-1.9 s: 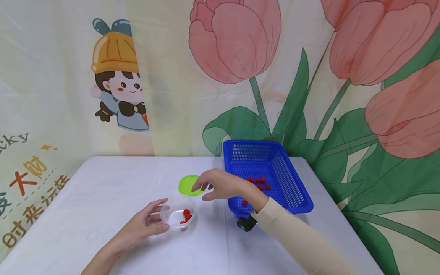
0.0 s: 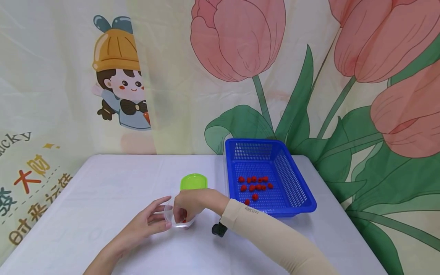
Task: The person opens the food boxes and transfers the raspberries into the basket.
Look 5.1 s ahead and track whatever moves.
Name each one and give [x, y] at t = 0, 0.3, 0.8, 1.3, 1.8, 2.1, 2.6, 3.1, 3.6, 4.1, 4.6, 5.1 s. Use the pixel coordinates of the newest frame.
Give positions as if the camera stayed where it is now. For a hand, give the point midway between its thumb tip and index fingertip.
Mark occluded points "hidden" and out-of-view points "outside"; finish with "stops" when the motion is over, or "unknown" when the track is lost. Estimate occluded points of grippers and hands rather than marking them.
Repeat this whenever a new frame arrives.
red raspberry: [184, 221] [183, 221] [183, 219] [196, 203] [227, 189] [247, 186] [258, 188] [261, 191] [261, 194] stops
right hand: [173, 222] [173, 222] [172, 216] [186, 202] [216, 189] [235, 185] [246, 187] [249, 189] [248, 192] stops

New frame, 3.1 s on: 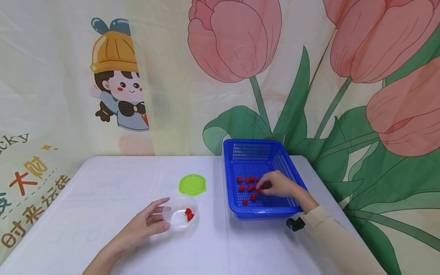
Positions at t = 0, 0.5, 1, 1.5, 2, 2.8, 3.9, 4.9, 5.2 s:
right hand: [247, 189] [246, 192] [247, 194] [247, 194] [246, 194] [236, 186] [180, 202] [173, 213] [174, 215]

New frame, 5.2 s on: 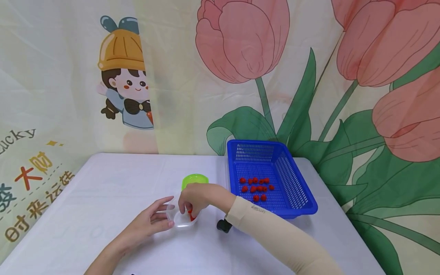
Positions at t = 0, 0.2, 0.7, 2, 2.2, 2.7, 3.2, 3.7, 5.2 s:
red raspberry: [192, 217] [192, 217] [192, 218] [190, 212] [197, 205] [229, 188] [259, 186] [266, 188] [271, 198]
right hand: [178, 214] [178, 216] [178, 217] [179, 210] [185, 203] [218, 188] [246, 185] [256, 187] [257, 195]

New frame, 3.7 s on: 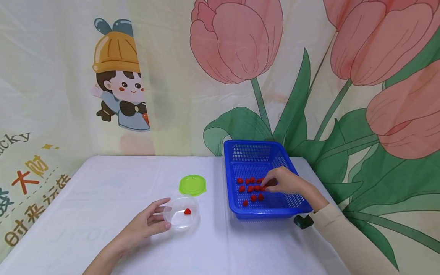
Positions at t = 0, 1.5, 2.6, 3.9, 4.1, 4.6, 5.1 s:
red raspberry: [263, 188] [267, 197] stops
right hand: [252, 187] [253, 195] [214, 185] [171, 208] [170, 210] [171, 214] [173, 215]

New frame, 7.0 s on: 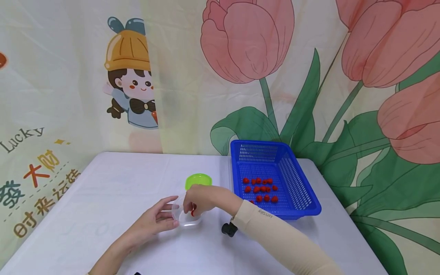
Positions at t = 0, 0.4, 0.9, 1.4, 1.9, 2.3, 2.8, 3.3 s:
red raspberry: [193, 210] [196, 207] [216, 194] [249, 188] [275, 188] [280, 192] [282, 196] hidden
right hand: [180, 213] [186, 207] [204, 195] [238, 187] [263, 189] [267, 191] [267, 194] unknown

